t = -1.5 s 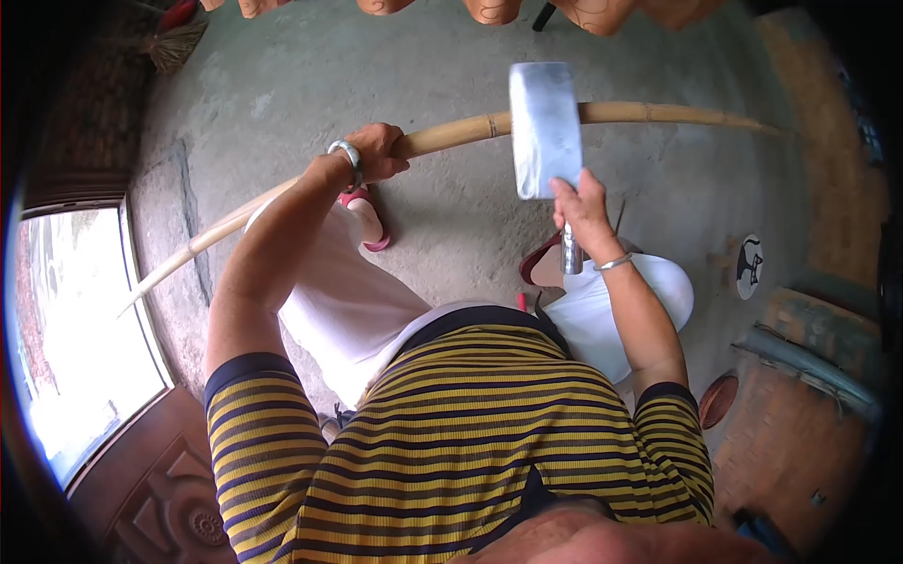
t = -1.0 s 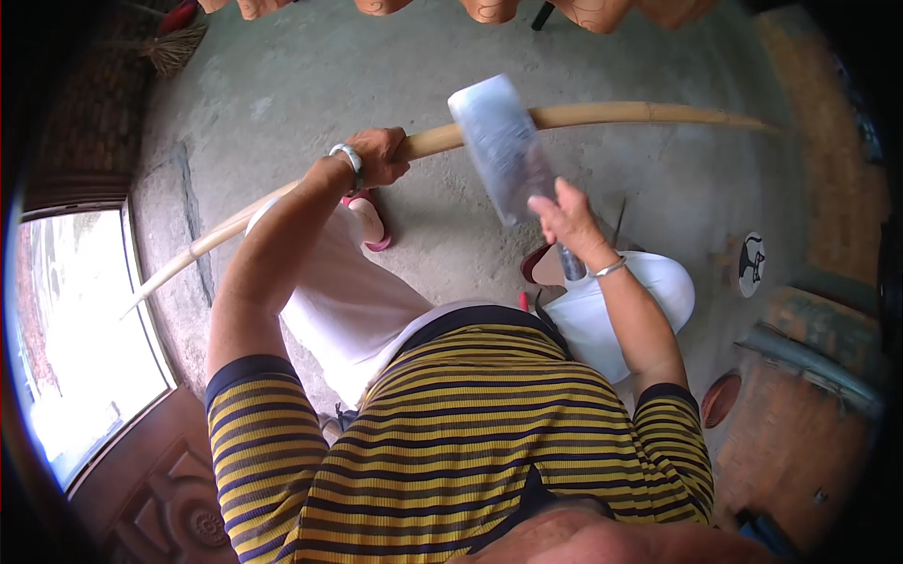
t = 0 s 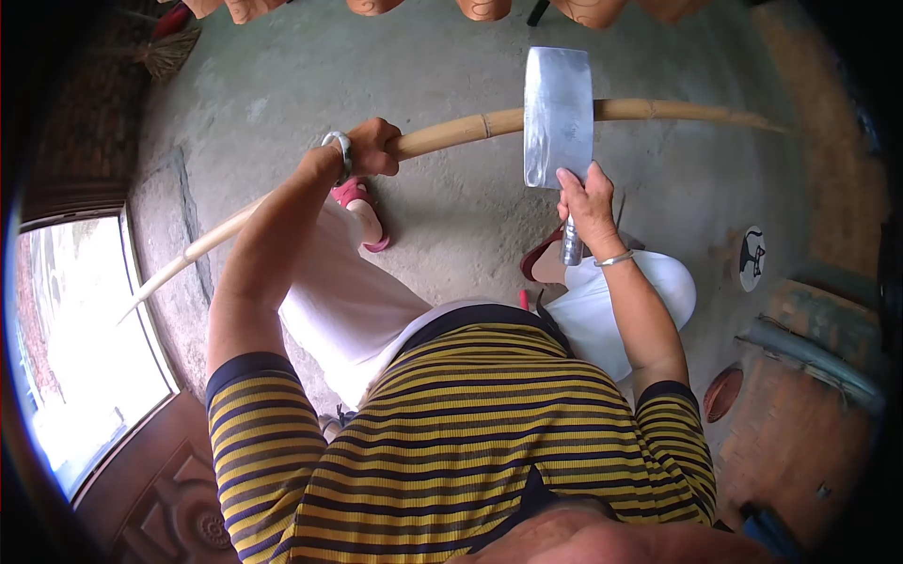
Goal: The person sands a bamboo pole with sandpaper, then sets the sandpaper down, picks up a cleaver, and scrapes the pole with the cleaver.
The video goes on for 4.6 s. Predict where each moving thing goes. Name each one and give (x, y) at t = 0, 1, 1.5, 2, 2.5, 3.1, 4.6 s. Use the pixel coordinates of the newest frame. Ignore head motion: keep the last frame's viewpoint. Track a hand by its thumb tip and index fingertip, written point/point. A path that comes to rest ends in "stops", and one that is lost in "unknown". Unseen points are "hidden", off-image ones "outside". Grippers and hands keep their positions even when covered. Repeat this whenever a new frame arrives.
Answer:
long bamboo pole: (423, 141) (430, 135) (430, 128) (353, 166) (343, 203) (320, 202) (400, 146)
steel cleaver: (560, 135) (521, 155) (513, 155) (642, 174) (591, 159) (542, 137) (729, 178)
left hand: (390, 167)/(392, 153) (405, 165)/(398, 157) (389, 152)/(392, 140) (306, 199)/(311, 191) (295, 237)/(302, 221) (279, 226)/(286, 212) (361, 178)/(354, 166)
right hand: (556, 173)/(568, 184) (539, 191)/(553, 195) (540, 192)/(560, 195) (634, 174)/(634, 181) (616, 139)/(598, 160) (567, 133)/(556, 150) (708, 209)/(708, 205)

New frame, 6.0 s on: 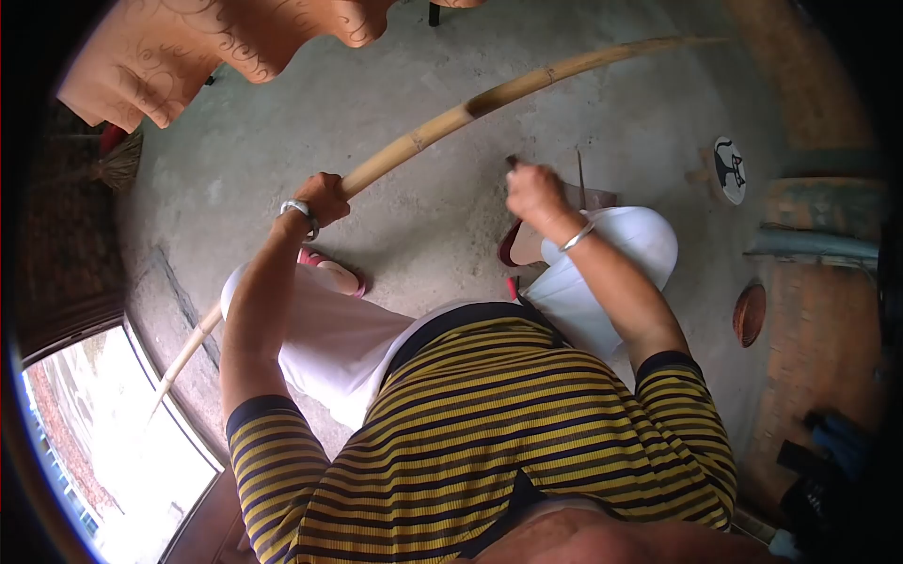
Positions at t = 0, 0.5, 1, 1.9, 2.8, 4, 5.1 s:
long bamboo pole: (364, 173) (364, 174) (365, 175) (370, 172) (341, 208) (340, 215) (340, 221)
steel cleaver: (483, 124) (465, 135) (455, 157) (587, 82) (481, 153) (488, 160) (499, 102)
left hand: (340, 205)/(340, 197) (341, 203)/(340, 194) (342, 205)/(341, 195) (327, 223)/(322, 215) (281, 268)/(281, 256) (286, 258)/(282, 254) (294, 268)/(290, 254)
right hand: (510, 178)/(519, 185) (494, 185)/(504, 189) (492, 195)/(500, 196) (589, 119)/(591, 124) (505, 176)/(517, 183) (505, 183)/(515, 192) (503, 111)/(495, 121)

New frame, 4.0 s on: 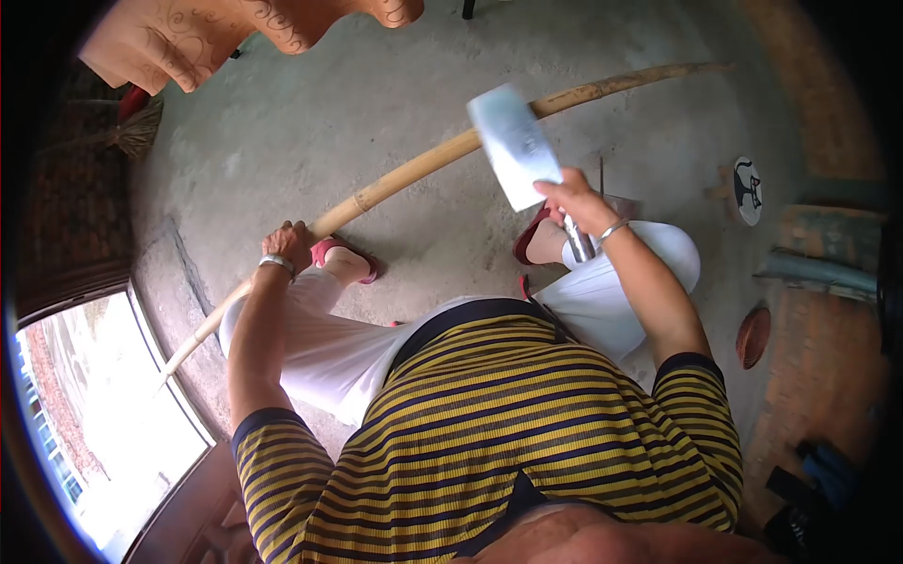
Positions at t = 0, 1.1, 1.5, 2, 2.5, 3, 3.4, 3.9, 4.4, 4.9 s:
long bamboo pole: (364, 199) (366, 205) (387, 178) (364, 164) (379, 162) (399, 149) (403, 145) stops
steel cleaver: (522, 159) (536, 102) (520, 96) (584, 86) (495, 76) (495, 76) (487, 86) (499, 75) (499, 74) (491, 71)
left hand: (304, 238)/(300, 234) (313, 249)/(310, 234) (368, 204)/(363, 187) (333, 195)/(336, 184) (347, 192)/(351, 181) (370, 172)/(375, 164) stops
right hand: (537, 185)/(546, 195) (540, 112)/(530, 121) (527, 109)/(516, 111) (587, 129)/(569, 127) (515, 125)/(520, 133) (507, 118)/(510, 113) (497, 125)/(500, 123) (510, 113)/(513, 116) (507, 111)/(511, 114) (502, 111)/(506, 114)

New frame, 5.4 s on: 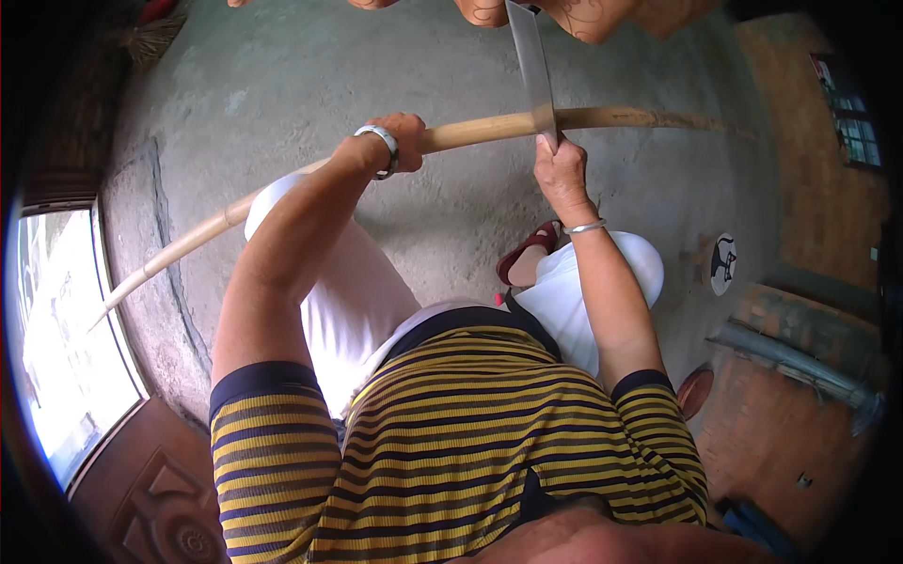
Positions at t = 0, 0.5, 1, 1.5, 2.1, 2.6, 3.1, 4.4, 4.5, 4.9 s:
long bamboo pole: (442, 138) (442, 138) (444, 136) (442, 137) (442, 138) (425, 144) (412, 150) (456, 139) stops
steel cleaver: (540, 96) (550, 92) (555, 93) (540, 97) (569, 109) (597, 140) (564, 144) (421, 181) (408, 184) (419, 181)
left hand: (408, 152)/(411, 143) (407, 152)/(412, 143) (405, 152)/(412, 145) (403, 152)/(410, 145) (403, 159)/(407, 146) (382, 165)/(388, 155) (366, 174)/(372, 162) (405, 146)/(374, 167) stops
right hand: (541, 134)/(544, 137) (550, 136)/(552, 132) (554, 138)/(555, 140) (545, 141)/(548, 134) (573, 162)/(573, 161) (597, 171)/(598, 175) (569, 175)/(575, 182) (488, 177)/(494, 164) (483, 198)/(473, 169) outside

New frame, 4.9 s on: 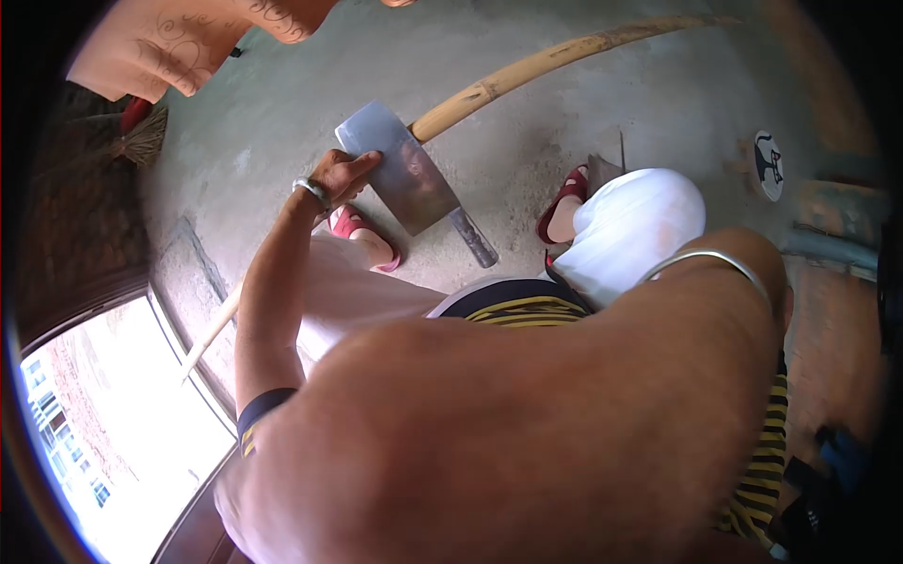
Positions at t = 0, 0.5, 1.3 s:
steel cleaver: (408, 180) (407, 177) (395, 162)
right hand: (412, 563)/(340, 534) (425, 546)/(360, 516) outside/(347, 555)

